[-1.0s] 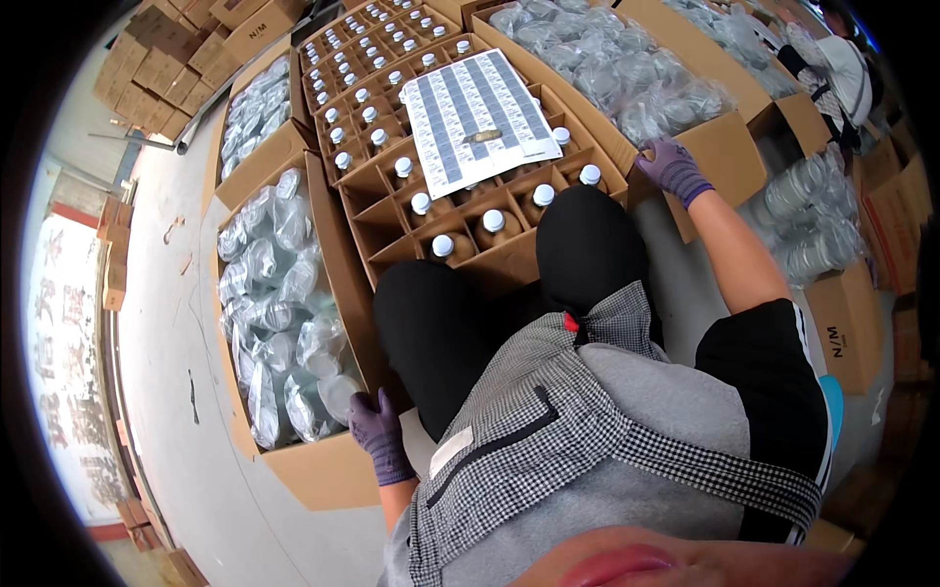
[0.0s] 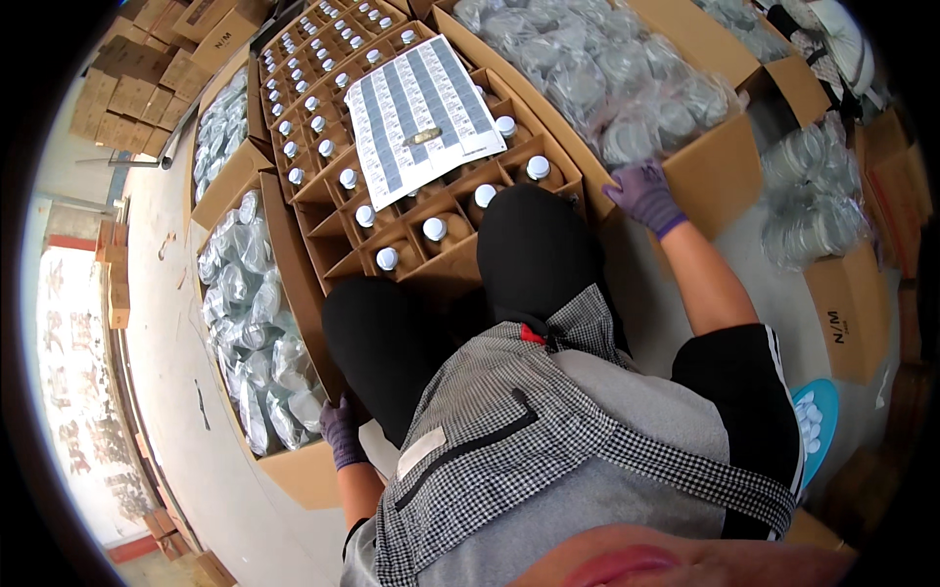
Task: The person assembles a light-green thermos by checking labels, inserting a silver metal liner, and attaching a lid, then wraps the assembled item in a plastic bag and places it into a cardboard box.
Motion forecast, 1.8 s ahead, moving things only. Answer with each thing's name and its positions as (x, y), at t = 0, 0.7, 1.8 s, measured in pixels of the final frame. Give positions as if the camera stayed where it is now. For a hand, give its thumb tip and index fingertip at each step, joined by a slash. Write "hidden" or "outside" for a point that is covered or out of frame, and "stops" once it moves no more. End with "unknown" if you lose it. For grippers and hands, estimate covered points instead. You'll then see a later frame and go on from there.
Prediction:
cardboard box of bagged clear lids: (609, 95) (654, 152) (716, 147)
left hand: (344, 393)/(334, 398) (345, 394)/(336, 398) (396, 386)/(377, 366)
right hand: (604, 190)/(621, 190) (666, 200)/(671, 186) (693, 185)/(691, 170)

